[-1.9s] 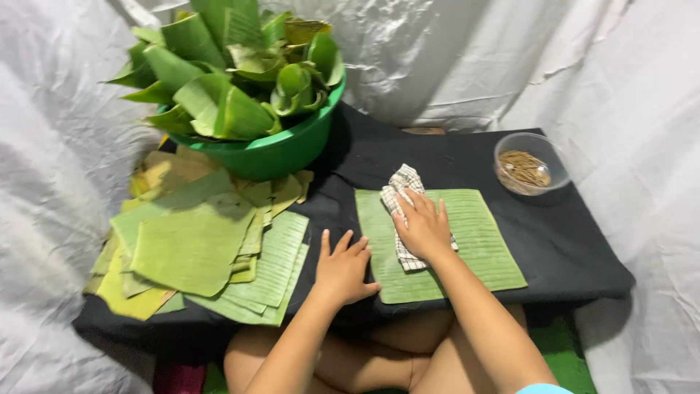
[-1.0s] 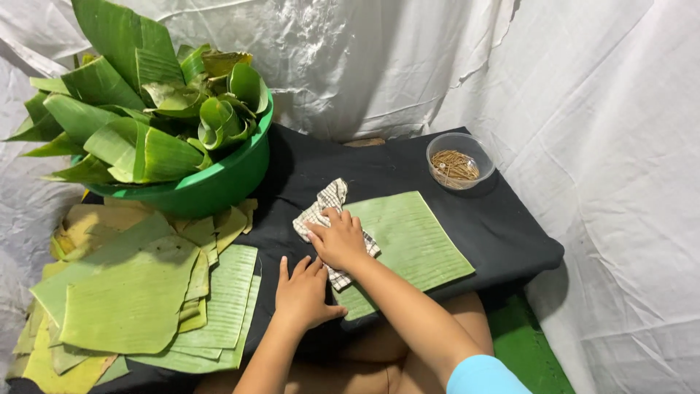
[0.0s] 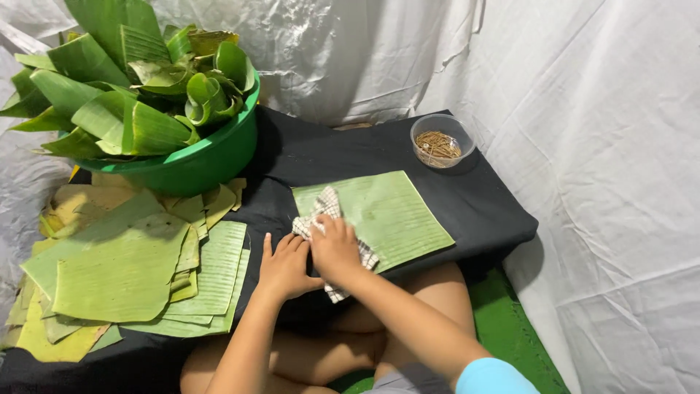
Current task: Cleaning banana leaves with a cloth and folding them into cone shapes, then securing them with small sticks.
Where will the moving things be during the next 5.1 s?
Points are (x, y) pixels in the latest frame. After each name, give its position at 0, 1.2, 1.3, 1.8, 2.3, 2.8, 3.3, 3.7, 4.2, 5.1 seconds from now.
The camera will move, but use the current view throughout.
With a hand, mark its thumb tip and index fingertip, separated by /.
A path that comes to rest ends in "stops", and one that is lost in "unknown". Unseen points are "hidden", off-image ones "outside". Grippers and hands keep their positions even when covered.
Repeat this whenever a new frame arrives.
white checkered cloth: (330, 235) (329, 231) (330, 232) (419, 213) (344, 226) (392, 196) (382, 216) (374, 222) (465, 218) (480, 216)
square green banana leaf: (377, 224) (382, 221) (382, 222) (366, 223) (379, 221) (362, 228) (355, 230) (361, 225) (360, 214) (344, 224)
left hand: (328, 282)/(307, 245) (335, 281)/(314, 242) (337, 285)/(314, 245) (340, 301)/(314, 242) (335, 276)/(309, 246) (344, 296)/(308, 244) (350, 298)/(320, 249) (340, 280)/(333, 261) (319, 257)/(327, 239) (280, 204)/(271, 192)
right hand: (309, 240)/(311, 229) (314, 233)/(312, 222) (317, 236)/(314, 224) (404, 216)/(403, 207) (335, 225)/(333, 221) (371, 199)/(377, 181) (368, 213)/(374, 195) (369, 230)/(367, 207) (466, 225)/(449, 192) (396, 207)/(395, 189)

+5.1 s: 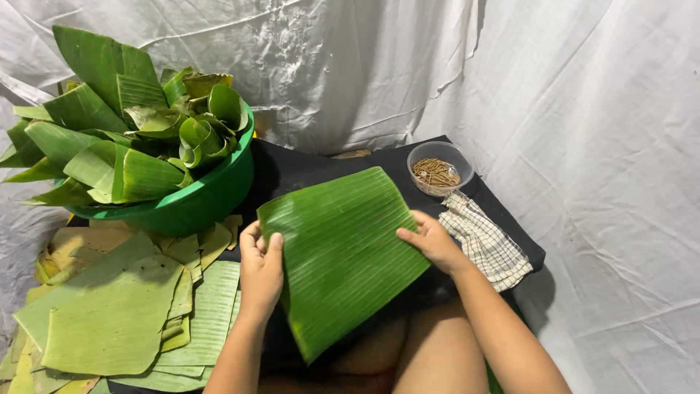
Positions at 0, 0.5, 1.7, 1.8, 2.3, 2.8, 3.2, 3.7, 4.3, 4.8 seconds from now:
white checkered cloth: (482, 241) (481, 235) (371, 207) (389, 203) (328, 247) (395, 237) (487, 235) (486, 244) stops
square green banana leaf: (341, 254) (371, 242) (362, 244) (363, 245) (383, 232) (361, 243) (369, 243) (359, 229) (355, 255) (362, 274)
left hand: (275, 237)/(266, 224) (327, 303)/(317, 273) (327, 299)/(316, 274) (321, 296)/(317, 274) (317, 297)/(316, 276) (333, 325)/(316, 280) (329, 309)/(318, 278) (315, 283)/(319, 272) (282, 260)/(284, 249) (316, 284)/(309, 273)
right hand: (395, 234)/(394, 214) (463, 241)/(464, 217) (363, 210)/(369, 188) (385, 205)/(383, 186) (320, 259)/(324, 233) (400, 246)/(391, 222) (464, 247)/(437, 220) (432, 211)/(424, 201) (390, 167)/(390, 184) (389, 237)/(403, 215)

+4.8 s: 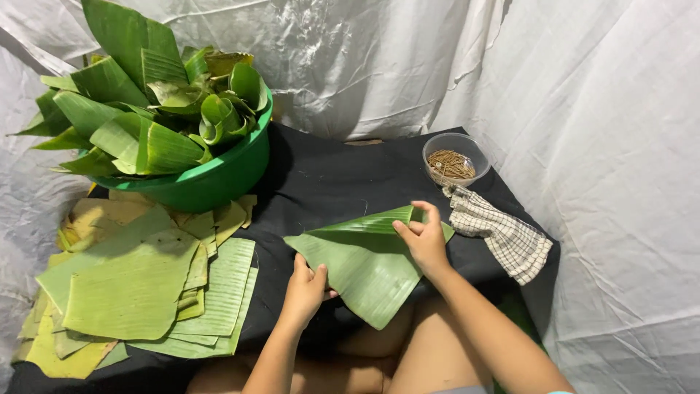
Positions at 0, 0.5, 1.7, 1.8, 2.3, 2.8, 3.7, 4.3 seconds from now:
square green banana leaf: (370, 260) (366, 256) (387, 254) (385, 259) (383, 263) (385, 254) (371, 241) (392, 225)
left hand: (324, 268)/(317, 256) (337, 276)/(323, 260) (350, 282)/(355, 229) (351, 292)/(359, 237) (347, 299)/(348, 254) (350, 298)/(343, 267) (349, 270)/(378, 294) (382, 300)/(377, 276)
right hand: (398, 226)/(413, 205) (381, 239)/(381, 233) (364, 286)/(399, 277) (394, 287)/(402, 292) (402, 253)/(390, 256) (410, 239)/(407, 242) (372, 307)/(397, 222) (375, 286)/(397, 224)

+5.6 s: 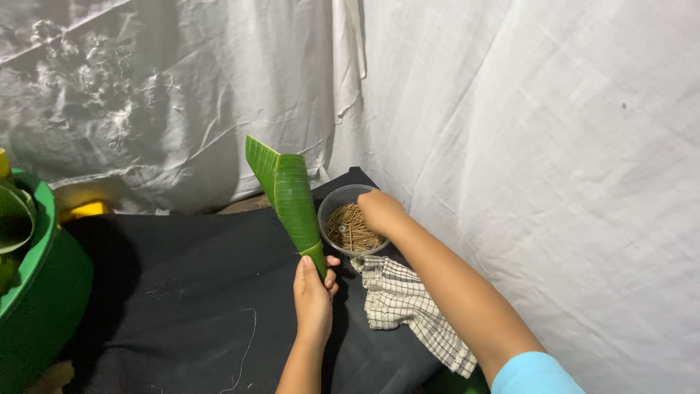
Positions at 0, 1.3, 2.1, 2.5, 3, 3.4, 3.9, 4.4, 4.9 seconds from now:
square green banana leaf: (292, 202) (288, 206) (288, 205) (297, 200) (294, 202) (298, 201) (299, 201) (296, 204) (273, 213)
left hand: (303, 258)/(327, 254) (298, 257)/(320, 240) (299, 254)/(325, 244) (307, 256)/(326, 241) (309, 256)/(327, 241) (310, 255)/(328, 238) (327, 266)/(330, 242) (323, 257)/(331, 242) (295, 255)/(313, 238)
right hand: (374, 214)/(372, 216) (334, 249)/(335, 246) (322, 253)/(321, 248) (333, 251)/(329, 248) (329, 255)/(326, 257) (332, 256)/(329, 252) (334, 258)/(331, 258) stops

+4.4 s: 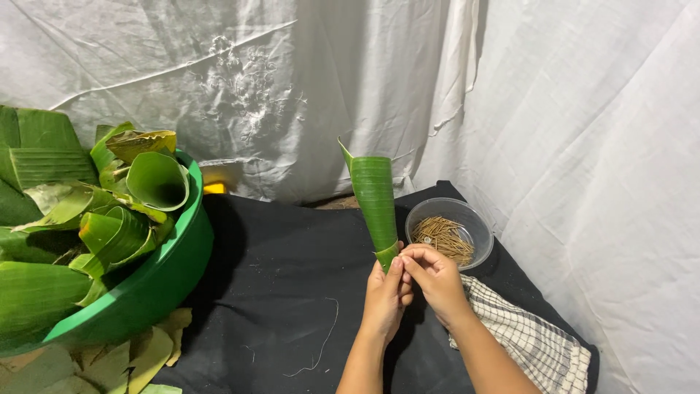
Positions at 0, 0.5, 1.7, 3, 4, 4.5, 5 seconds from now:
square green banana leaf: (375, 206) (354, 211) (333, 253) (318, 258) (324, 264) stops
left hand: (396, 259)/(403, 246) (371, 253)/(387, 239) (339, 256)/(342, 238) (322, 256)/(319, 241) (308, 258)/(302, 251) (308, 263)/(302, 254) (299, 264)/(299, 250)
right hand: (405, 263)/(401, 261) (408, 266)/(404, 258) (403, 272)/(400, 255) (397, 272)/(397, 257) (390, 282)/(392, 266) (396, 277)/(395, 262) (403, 263)/(395, 257)

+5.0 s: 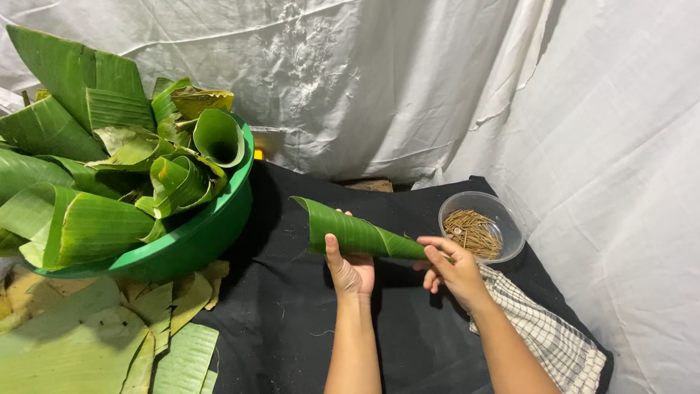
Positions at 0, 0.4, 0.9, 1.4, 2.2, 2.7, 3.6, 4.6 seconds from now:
square green banana leaf: (352, 234) (347, 233) (347, 232) (344, 233) (344, 232) (351, 217) (329, 232) (414, 235)
left hand: (332, 233)/(331, 221) (336, 232)/(328, 222) (335, 232)/(332, 226) (346, 230)/(341, 217) (345, 233)/(340, 214) (390, 235)/(374, 216) (327, 232)/(334, 215) (392, 255)/(392, 204)
right hand: (430, 246)/(420, 240) (423, 256)/(422, 244) (424, 254)/(420, 243) (421, 253)/(420, 234) (418, 252)/(411, 246) (417, 254)/(420, 237) (434, 243)/(433, 237) (437, 263)/(440, 227)

